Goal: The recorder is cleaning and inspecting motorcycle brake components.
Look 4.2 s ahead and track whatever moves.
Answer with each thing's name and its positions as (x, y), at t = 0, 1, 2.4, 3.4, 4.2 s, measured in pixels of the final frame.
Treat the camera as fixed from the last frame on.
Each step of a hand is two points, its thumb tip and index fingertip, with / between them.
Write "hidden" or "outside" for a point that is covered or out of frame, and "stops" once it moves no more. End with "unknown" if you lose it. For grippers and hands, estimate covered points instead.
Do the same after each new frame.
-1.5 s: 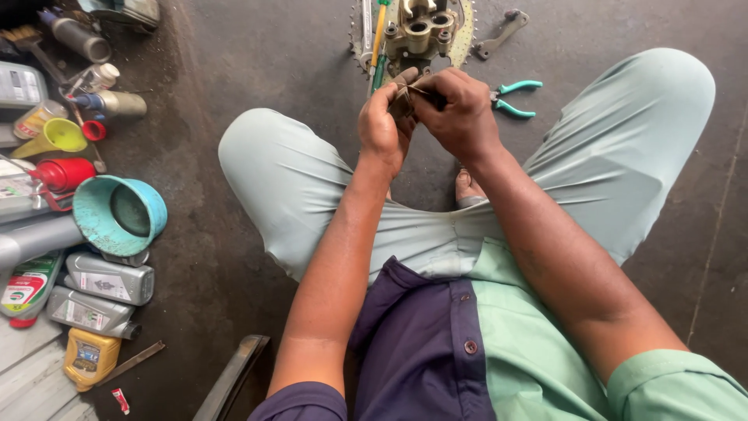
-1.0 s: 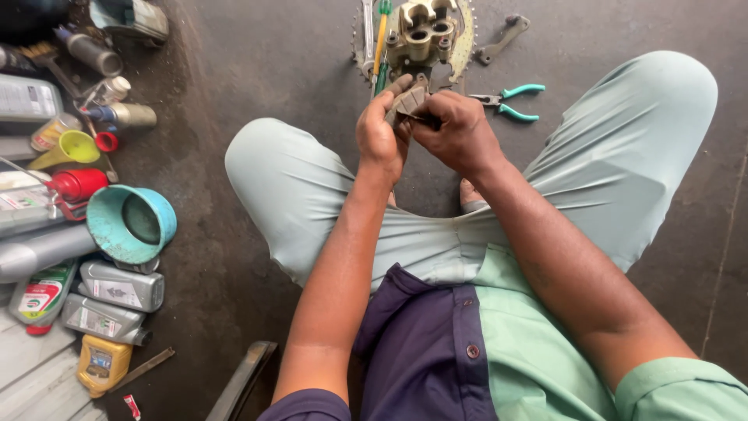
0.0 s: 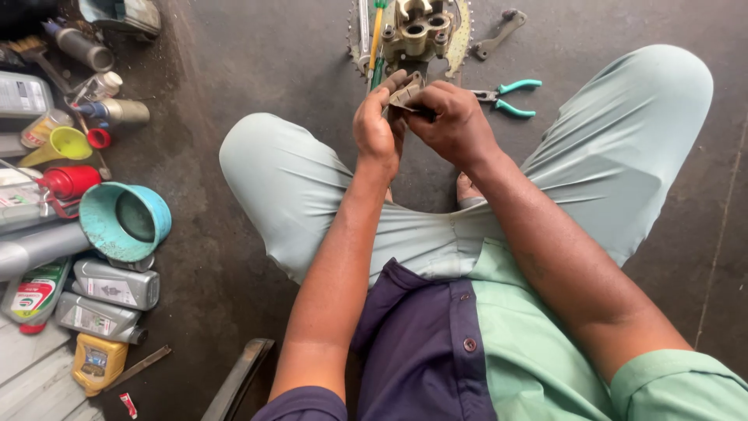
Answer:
small piece of brown sandpaper: (418, 111) (410, 123) (411, 125) (481, 45) (423, 100)
left hand: (379, 90)/(401, 70) (367, 78)/(401, 63) (369, 80)/(401, 66) (365, 71)/(404, 51) (364, 75)/(400, 53)
right hand: (411, 111)/(414, 103) (399, 124)/(405, 115) (400, 123)/(406, 116) (479, 42)/(477, 40) (420, 94)/(424, 86)

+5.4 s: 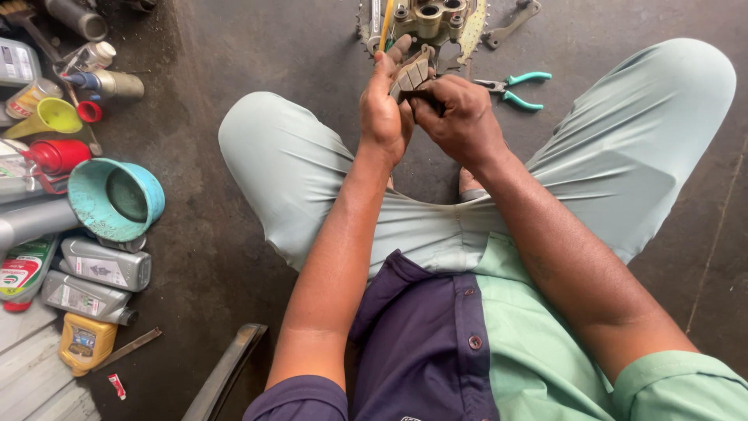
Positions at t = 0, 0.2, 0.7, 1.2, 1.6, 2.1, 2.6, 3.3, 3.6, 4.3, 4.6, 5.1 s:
grooved brake pad: (410, 74) (416, 72) (417, 73) (410, 73) (408, 70) (406, 70) (416, 72) (396, 71) (380, 72) (401, 85) (408, 80) (409, 81)
small piece of brown sandpaper: (421, 97) (420, 88) (424, 98) (426, 98) (430, 94) (425, 99) (419, 96) (418, 102) (419, 95) (421, 76) stops
left hand: (375, 55)/(409, 37) (382, 56)/(415, 38) (381, 58)/(414, 38) (369, 55)/(405, 37) (365, 53)/(402, 31) (366, 53)/(397, 30) (371, 55)/(410, 34) (354, 56)/(388, 34) (336, 62)/(372, 39) (347, 57)/(414, 33) (357, 59)/(419, 37) (367, 56)/(422, 39)
right hand: (418, 102)/(421, 96) (417, 91)/(424, 89) (419, 95)/(428, 95) (418, 105)/(427, 100) (407, 102)/(423, 100) (405, 106)/(420, 104) (411, 99)/(428, 103) (410, 112)/(428, 112) (556, 10)/(538, 25) (414, 77)/(426, 82) stops

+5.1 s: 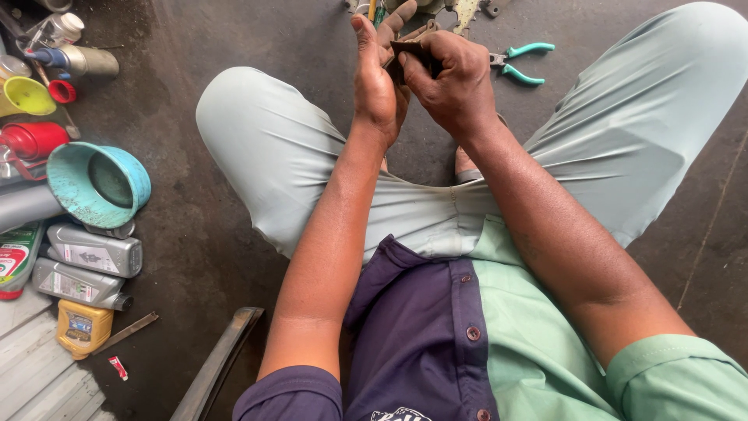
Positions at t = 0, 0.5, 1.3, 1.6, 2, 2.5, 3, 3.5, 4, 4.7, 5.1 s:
grooved brake pad: (400, 55) (393, 44) (407, 50) (402, 49) (407, 51) (404, 46) (397, 21) (422, 21) (439, 23) (422, 24) (417, 33)
small piece of brown sandpaper: (413, 54) (434, 59) (428, 47) (425, 70) (426, 46) (425, 75) (460, 21) (449, 20) outside hidden hidden
left hand: (352, 27)/(414, 6) (322, 25)/outside (359, 26)/(411, 0) (343, 27)/outside (350, 22)/outside (342, 23)/outside (376, 17)/(417, 17) (406, 35)/(431, 18) (417, 31)/(433, 13) (399, 39)/(412, 69) (390, 21)/(410, 59)
right hand: (406, 52)/(416, 58) (420, 61)/(432, 67) (422, 46)/(439, 61) (419, 64)/(438, 71) (419, 50)/(442, 61) (417, 69)/(444, 76) (446, 25)/(461, 42) (448, 22)/(450, 20) (476, 3)/outside outside/(470, 7) (430, 35)/(432, 32)

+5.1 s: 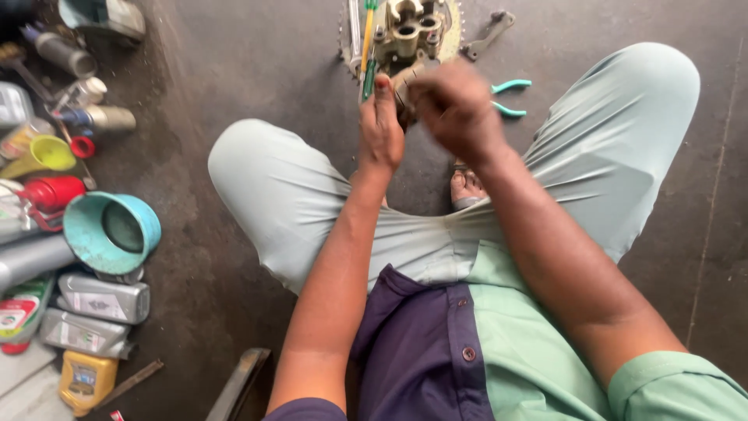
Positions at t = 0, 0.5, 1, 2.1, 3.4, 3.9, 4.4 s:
grooved brake pad: (404, 87) (409, 81) (397, 88) (408, 113) (399, 118) (391, 119) (392, 106)
small piece of brown sandpaper: hidden (451, 43) (417, 88) (450, 64) (432, 67) (403, 92) hidden
left hand: (380, 79)/(400, 107) (368, 74)/(412, 77) (360, 78)/(408, 83) (336, 85)/(423, 69) (336, 89)/(407, 76) (331, 89)/(399, 76) (326, 89)/(400, 75)
right hand: (415, 89)/(417, 87) (451, 52)/(447, 36) (417, 82)/(422, 55) (467, 47)/(472, 43) (440, 52)/(446, 62) (412, 95)/(416, 90) (390, 123)/(404, 117)

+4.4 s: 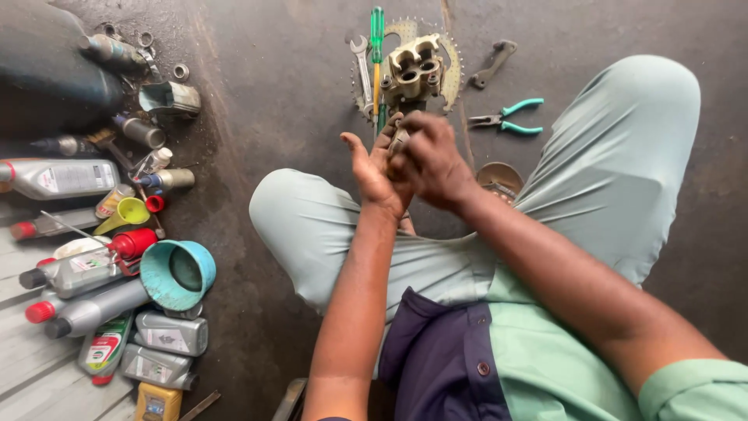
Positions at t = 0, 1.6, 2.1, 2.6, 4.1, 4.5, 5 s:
grooved brake pad: (399, 143) hidden hidden hidden (413, 159) (414, 158) (411, 153)
small piece of brown sandpaper: hidden hidden hidden hidden (409, 182) (422, 119) hidden
left hand: (339, 135)/(402, 115) (405, 62)/(445, 52) unknown
right hand: (396, 158)/(407, 151) (484, 50)/(482, 38) unknown

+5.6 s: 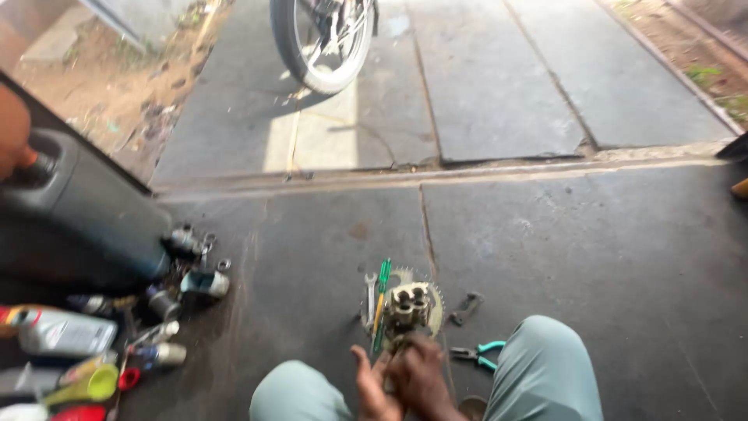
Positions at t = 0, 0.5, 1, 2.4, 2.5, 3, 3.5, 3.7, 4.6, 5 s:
grooved brake pad: (393, 366) (392, 369) (403, 379) (400, 374) (390, 366) (392, 373) (398, 371) (393, 367) (393, 373) (393, 375)
right hand: (393, 366)/(398, 356) (396, 363)/(399, 356) (407, 346)/(415, 346) (401, 348)/(414, 352) (397, 351)/(410, 354) (399, 351)/(414, 354) (396, 357)/(407, 351) (395, 364)/(403, 354) (385, 372)/(400, 372) (399, 343)/(414, 353)

